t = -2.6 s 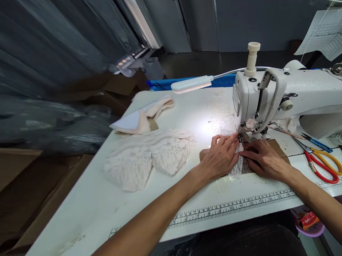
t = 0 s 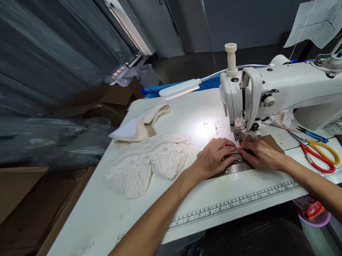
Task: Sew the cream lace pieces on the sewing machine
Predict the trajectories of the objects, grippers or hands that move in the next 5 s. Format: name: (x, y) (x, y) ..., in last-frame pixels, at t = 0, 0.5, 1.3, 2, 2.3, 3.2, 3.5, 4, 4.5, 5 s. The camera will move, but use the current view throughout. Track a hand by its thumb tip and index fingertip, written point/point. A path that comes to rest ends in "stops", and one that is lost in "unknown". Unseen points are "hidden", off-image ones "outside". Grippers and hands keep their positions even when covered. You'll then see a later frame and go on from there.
cream lace piece: (228, 142) (233, 140) (233, 144) (230, 142) (228, 139) (223, 134) (220, 129) (219, 126) (215, 126) (215, 123)
left hand: (238, 156)/(237, 151) (234, 150)/(236, 152) (236, 154)/(236, 156) (237, 164)/(236, 160) (235, 163)/(237, 155) (236, 160)/(235, 144) (236, 159)/(236, 141) (237, 159)/(234, 139) (237, 156)/(231, 133) (189, 144)/(178, 144)
right hand: (240, 151)/(238, 155) (245, 159)/(235, 156) (246, 150)/(236, 145) (245, 152)/(236, 150) (243, 150)/(236, 146) (243, 149)/(235, 145) (243, 145)/(238, 144) (244, 141)/(242, 138) (247, 143)/(243, 138) (247, 147)/(241, 138)

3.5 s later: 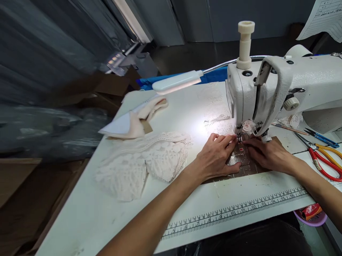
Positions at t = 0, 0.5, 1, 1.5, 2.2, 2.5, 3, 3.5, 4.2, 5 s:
cream lace piece: (224, 132) (223, 127) (217, 128) (219, 125) stops
cream lace piece: hidden hidden hidden (154, 155) (204, 188) (249, 211) (245, 158) (246, 157) (245, 160) (259, 217)
left hand: (239, 162)/(239, 142) (241, 163)/(238, 140) (241, 159)/(235, 134) (189, 144)/(176, 143) (196, 188)/(193, 194) (253, 200)/(240, 162) (226, 136)/(229, 134) (229, 137)/(220, 143) (221, 163)/(219, 160) (255, 205)/(261, 203)
right hand: (248, 148)/(242, 146) (249, 143)/(246, 139) (252, 146)/(247, 139) (252, 150)/(245, 139) (243, 186)/(233, 159) (246, 225)/(261, 214) (257, 148)/(259, 152) (258, 145)/(256, 148) (256, 142)/(257, 146) (275, 213)/(259, 202)

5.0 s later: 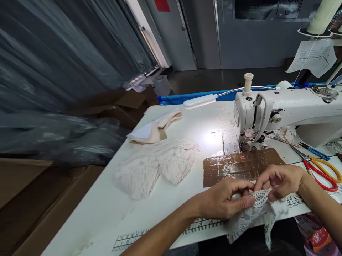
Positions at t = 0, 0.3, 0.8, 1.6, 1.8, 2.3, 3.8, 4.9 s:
cream lace piece: (256, 212) (243, 179) (245, 167) (231, 174) (231, 174) (230, 175) (228, 175) (227, 174)
left hand: (253, 199)/(258, 201) (233, 164)/(230, 168) (239, 174)/(238, 164) (231, 165)/(228, 155) (229, 165)/(226, 156) (227, 167)/(224, 156) (222, 167)/(221, 158) (235, 173)/(233, 165)
right hand: (270, 208)/(257, 201) (252, 161)/(250, 163) (254, 154)/(255, 153) (243, 160)/(235, 156) (241, 162)/(233, 155) (244, 166)/(235, 163) (247, 177)/(236, 175) (246, 175)/(235, 174)

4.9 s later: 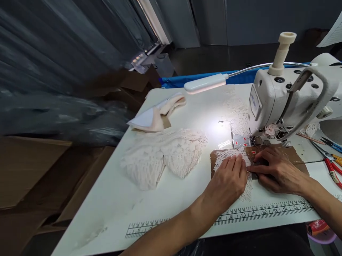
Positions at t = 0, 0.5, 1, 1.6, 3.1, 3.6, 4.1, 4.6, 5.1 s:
cream lace piece: (237, 169) (239, 171) (243, 171) (246, 158) (244, 154) (243, 150) (246, 146) (243, 145) (246, 146)
left hand: (246, 169)/(244, 160) (245, 166)/(245, 157) (247, 167)/(246, 152) (250, 156)/(251, 145) (252, 157)/(252, 154) (251, 156)/(251, 146) (250, 146)/(249, 139) (243, 128)/(241, 130) (252, 159)/(248, 161)
right hand: (259, 173)/(245, 170) (258, 173)/(245, 170) (256, 171)/(247, 167) (261, 162)/(251, 158) (260, 162)/(251, 157) (258, 157)/(250, 149) (262, 154)/(254, 143) (274, 160)/(263, 151) (264, 169)/(255, 158)

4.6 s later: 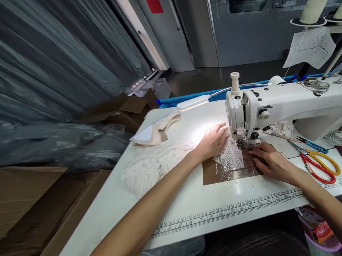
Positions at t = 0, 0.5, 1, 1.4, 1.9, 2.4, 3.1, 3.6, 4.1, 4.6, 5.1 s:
cream lace piece: (230, 150) (231, 150) (230, 148) (232, 148) (233, 149) (233, 150) (231, 146) (231, 145) (227, 142) (224, 137) (225, 135)
left hand: (228, 135)/(228, 137) (236, 160)/(234, 163) (235, 155)/(237, 157) (237, 159)/(238, 161) (238, 162)/(239, 164) (237, 162)/(238, 166) (239, 170)/(241, 165) (240, 167)/(240, 157) (238, 166)/(239, 154) (238, 165)/(239, 147) (239, 165)/(238, 146)
right hand: (255, 158)/(247, 153) (247, 167)/(240, 159) (244, 158)/(240, 156) (246, 170)/(237, 167) (248, 155)/(238, 150) (248, 157)/(238, 154) (247, 159)/(239, 155) (246, 157)/(237, 151) (247, 158)/(238, 152) (247, 150)/(244, 152) (246, 149)/(245, 150)

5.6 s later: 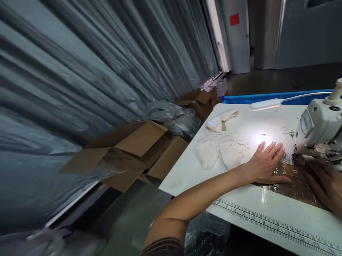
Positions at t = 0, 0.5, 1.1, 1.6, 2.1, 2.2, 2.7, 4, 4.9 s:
cream lace piece: hidden (220, 153) (221, 153) (220, 153) (164, 158) (152, 156) (281, 215) (296, 181) (277, 178)
left hand: (289, 180)/(284, 150) (229, 147)/(229, 152) (230, 149)/(230, 150) (226, 146)/(224, 148) (154, 143)/(150, 141) (162, 146)/(156, 144) (281, 189)/(274, 165) (290, 197)/(293, 181) (274, 173)/(272, 155)

